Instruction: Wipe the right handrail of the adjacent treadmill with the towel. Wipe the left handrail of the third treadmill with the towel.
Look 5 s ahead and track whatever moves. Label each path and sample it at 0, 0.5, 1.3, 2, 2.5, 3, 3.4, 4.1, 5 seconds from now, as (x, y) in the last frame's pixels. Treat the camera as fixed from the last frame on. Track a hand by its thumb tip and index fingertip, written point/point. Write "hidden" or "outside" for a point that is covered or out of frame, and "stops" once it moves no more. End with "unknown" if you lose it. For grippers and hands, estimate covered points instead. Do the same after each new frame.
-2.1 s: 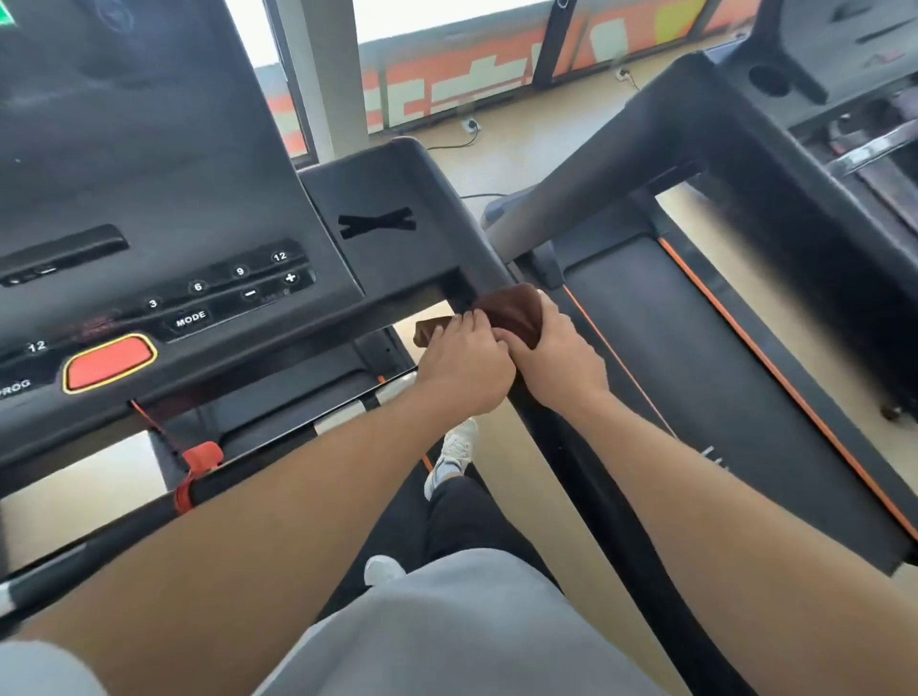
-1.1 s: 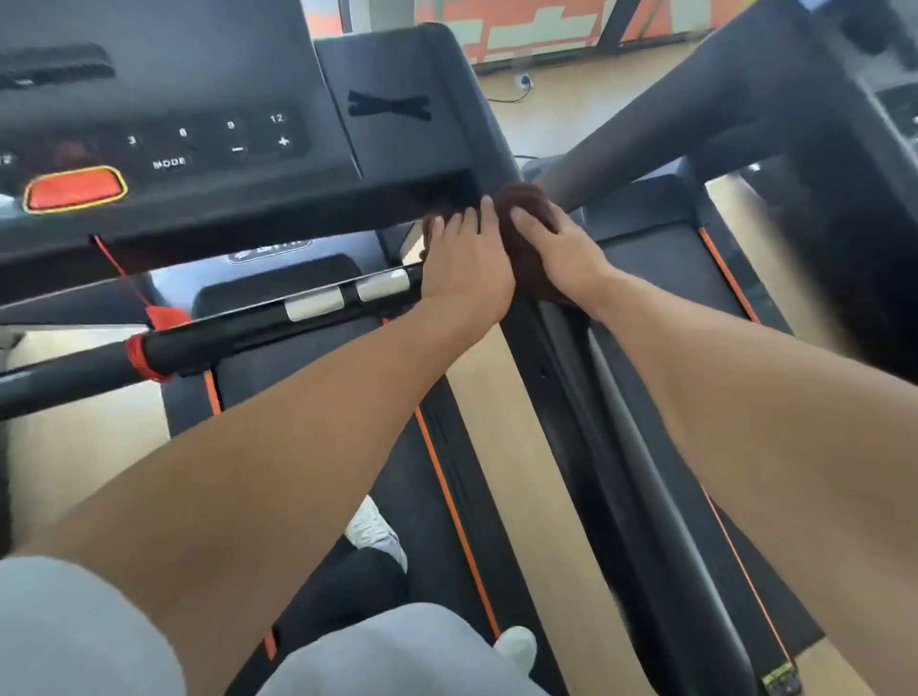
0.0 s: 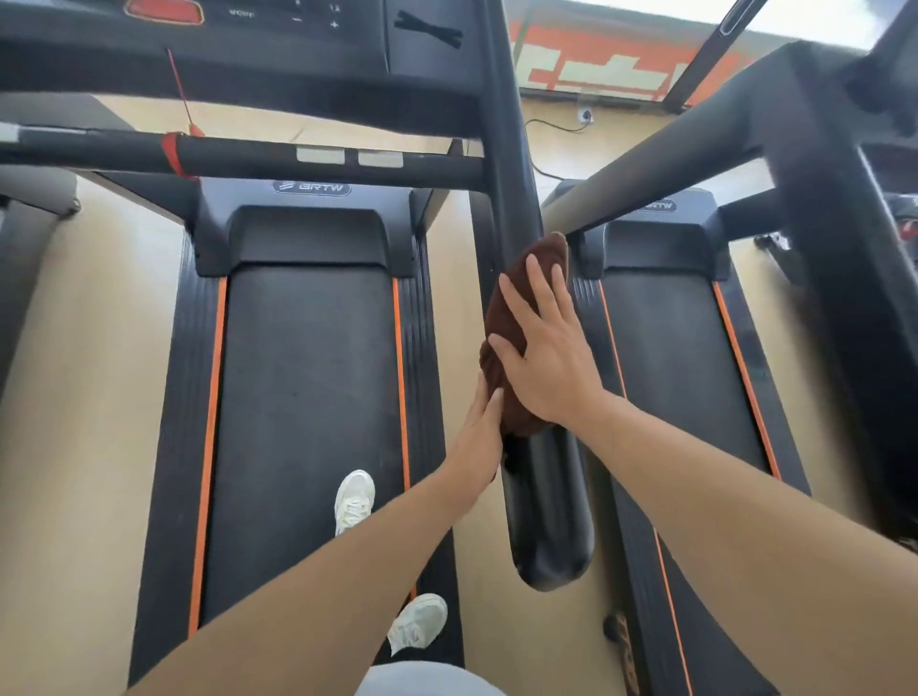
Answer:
brown towel: (514, 327) (495, 201) (533, 334) (558, 598) outside outside (789, 613) outside (859, 178)
left hand: (500, 385)/(491, 355) (484, 208)/(475, 205) (525, 342)/(492, 302) (553, 642)/(537, 561) outside (704, 692)/(696, 675) (767, 597)/(720, 578) outside/(873, 360) (873, 176)/(839, 146)
right hand: (496, 332)/(505, 276) (493, 157)/(521, 113) (547, 305)/(530, 332) (575, 590)/(567, 567) (671, 691)/(662, 664) outside/(670, 676) (875, 613)/(854, 603) outside (876, 192)/(823, 226)

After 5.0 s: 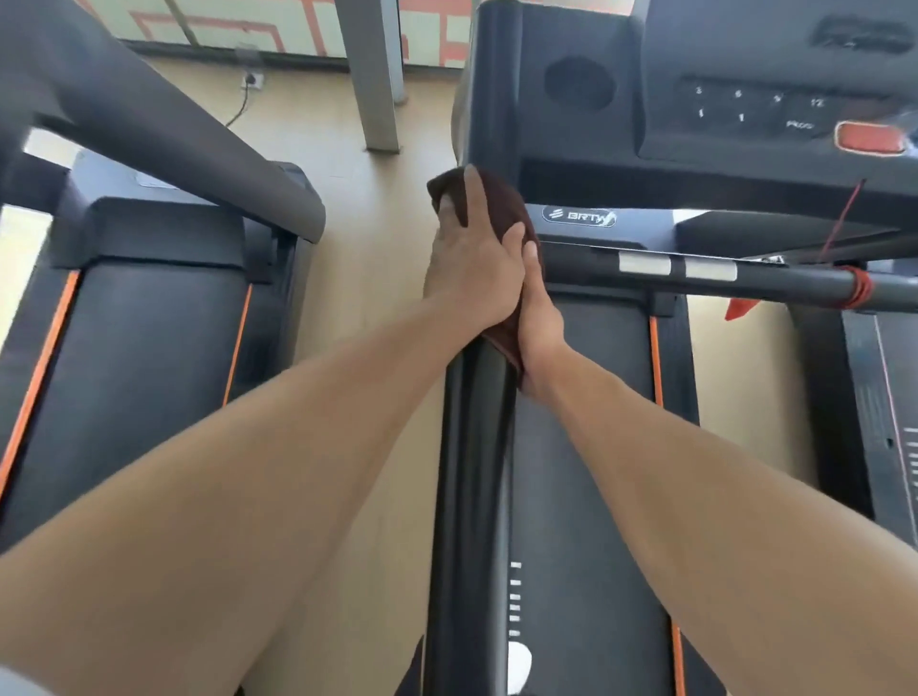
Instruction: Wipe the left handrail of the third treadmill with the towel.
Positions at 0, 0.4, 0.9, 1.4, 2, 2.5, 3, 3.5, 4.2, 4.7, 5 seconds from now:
brown towel: (502, 222) (502, 310) outside outside (494, 406) (486, 284) (480, 542) outside outside (704, 305) (657, 75)
left hand: (512, 222)/(463, 170) (520, 324)/(491, 251) outside outside/(431, 662) (496, 353)/(444, 304) (530, 279)/(501, 197) (449, 500)/(436, 451) outside outside/(625, 680) (676, 331)/(667, 356) (615, 121)/(585, 130)
right hand: (515, 249)/(480, 290) (522, 335)/(480, 373) outside outside/(512, 624) (525, 347)/(487, 375) (521, 305)/(477, 341) (472, 566)/(513, 491) outside outside (746, 281)/(746, 232) outside

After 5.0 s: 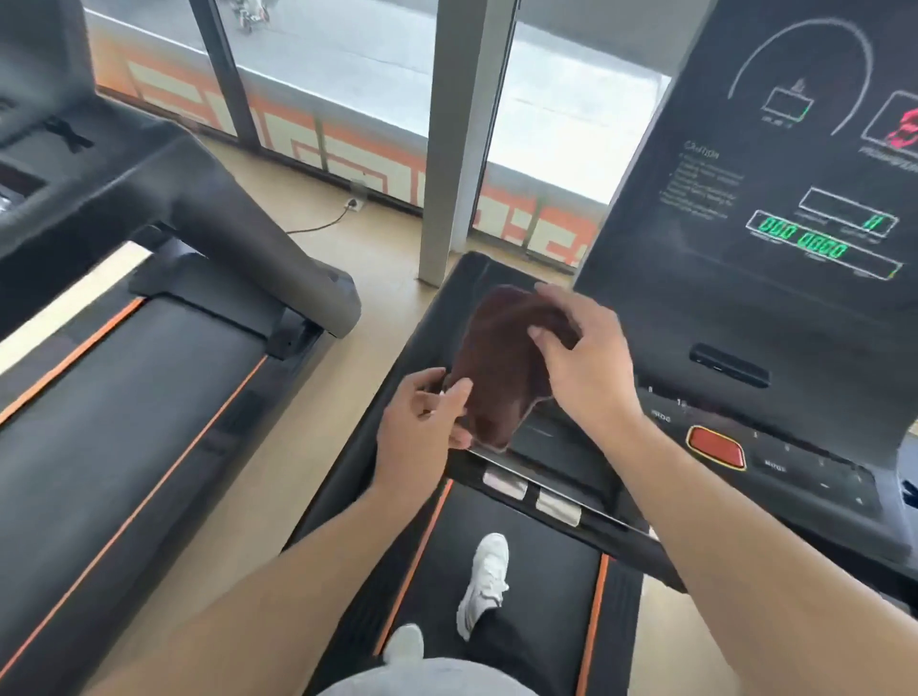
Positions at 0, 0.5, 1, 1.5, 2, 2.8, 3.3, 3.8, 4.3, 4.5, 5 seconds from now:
brown towel: (502, 362) (473, 290) (407, 341) (492, 286) (512, 299) (511, 302) (502, 299) (494, 399) (448, 480) (468, 501) (589, 545)
left hand: (463, 382)/(452, 376) (388, 354)/(376, 346) (357, 347)/(344, 336) (416, 355)/(391, 337) (412, 353)/(385, 342) (412, 351)/(379, 344) (405, 349)/(373, 342) (406, 364)/(394, 350) (415, 531)/(416, 517) (460, 553)/(451, 541) (602, 598)/(573, 586)
right hand: (536, 325)/(537, 283) (435, 289)/(440, 267) (374, 378)/(388, 395) (495, 298)/(485, 276) (500, 332)/(494, 329) (505, 347)/(512, 352) (509, 342)/(509, 335) (507, 467)/(463, 456) (433, 494)/(447, 441) (444, 495)/(448, 475) (599, 560)/(594, 527)

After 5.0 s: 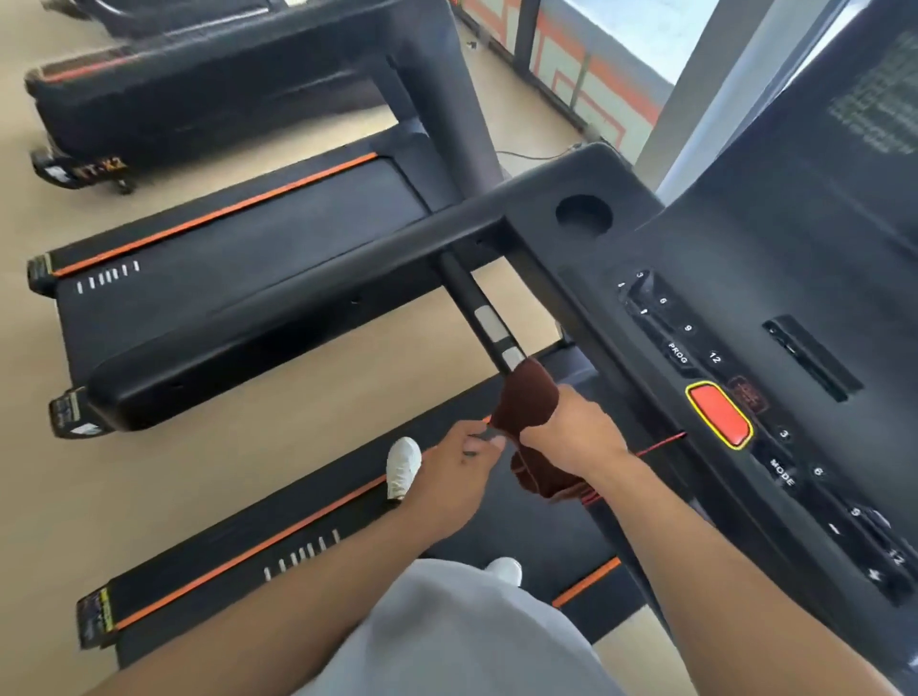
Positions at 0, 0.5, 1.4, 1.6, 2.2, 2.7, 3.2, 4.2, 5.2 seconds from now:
brown towel: (528, 416) (501, 380) (453, 302) (459, 288) (541, 401) (601, 545) outside (621, 584) outside
left hand: (496, 433)/(487, 422) (467, 380)/(465, 381) (420, 304)/(428, 307) (429, 329)/(441, 327) (514, 401)/(515, 398) (631, 605)/(632, 540) (614, 520)/(632, 488) (573, 539)/(619, 477) (558, 560)/(616, 473)
right hand: (526, 428)/(545, 411) (494, 372)/(524, 358) (437, 296)/(455, 297) (470, 318)/(484, 297) (536, 451)/(561, 395) (566, 614)/(610, 527) outside (589, 550)/(615, 518) outside

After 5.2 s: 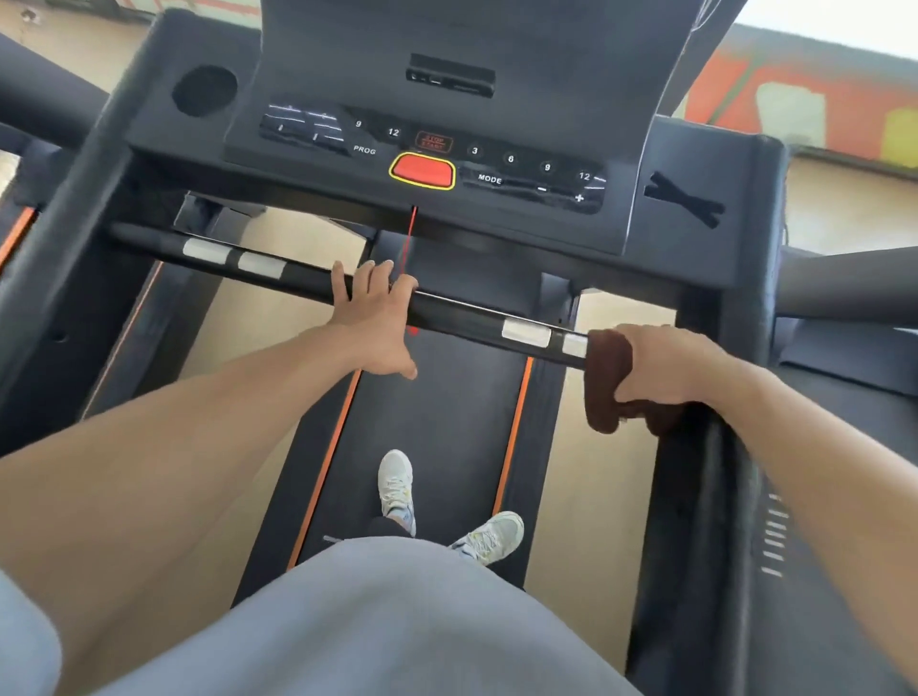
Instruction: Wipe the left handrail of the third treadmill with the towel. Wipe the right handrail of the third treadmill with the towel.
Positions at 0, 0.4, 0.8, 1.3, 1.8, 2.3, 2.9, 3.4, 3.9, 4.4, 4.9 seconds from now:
brown towel: (614, 379) (437, 319) (594, 359) (550, 419) (558, 582) outside outside (685, 505) (726, 358) outside outside
left hand: (416, 378)/(409, 284) (410, 376)/(405, 279) (427, 358)/(413, 267) (567, 417)/(570, 418) (475, 602)/(551, 610) outside outside/(577, 690) (627, 550)/(632, 516) (572, 450)/(579, 430) outside/(654, 668) outside
right hand: (613, 395)/(605, 373) (422, 348)/(436, 306) (612, 384)/(605, 331) (520, 458)/(537, 408) (564, 568)/(567, 550) outside outside (685, 485)/(779, 463) (803, 323)/(767, 344) outside/(709, 680) outside

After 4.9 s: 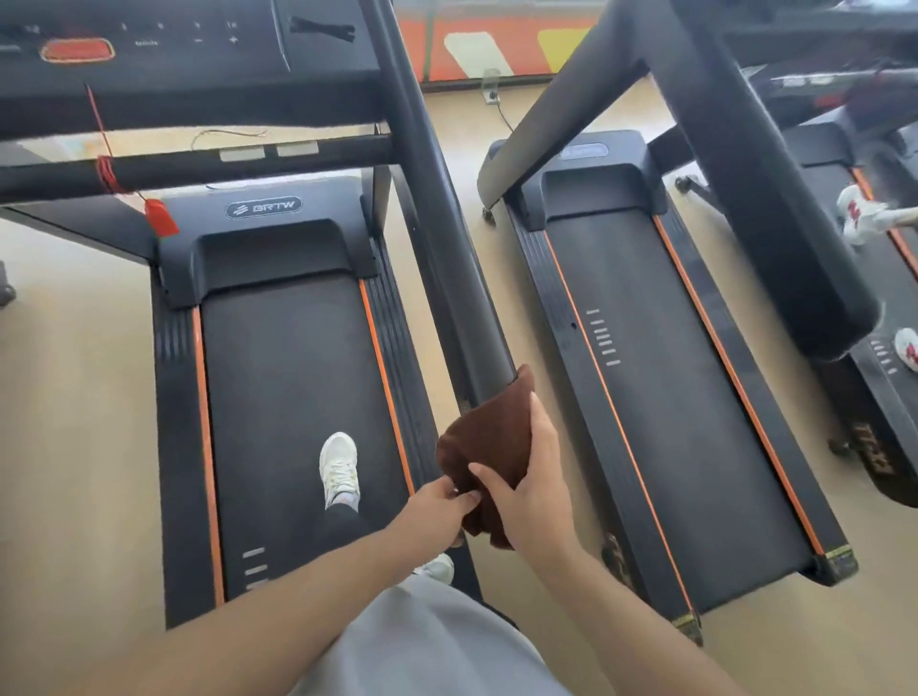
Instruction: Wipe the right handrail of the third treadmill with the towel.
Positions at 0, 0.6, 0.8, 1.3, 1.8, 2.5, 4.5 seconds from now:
brown towel: (491, 448) (477, 375) (458, 346) (416, 206) (459, 191) (489, 411) (518, 431)
left hand: (477, 493)/(478, 501) (467, 442)/(466, 400) (446, 372)/(443, 342) (401, 210)/(394, 193) (375, 261)/(374, 251) (427, 300)/(419, 247) (461, 358)/(456, 373)
right hand: (478, 471)/(529, 397) (464, 404)/(462, 326) (441, 343)/(470, 264) (394, 174)/(432, 116) (443, 191)/(429, 173) (487, 388)/(490, 362) (539, 419)/(521, 422)

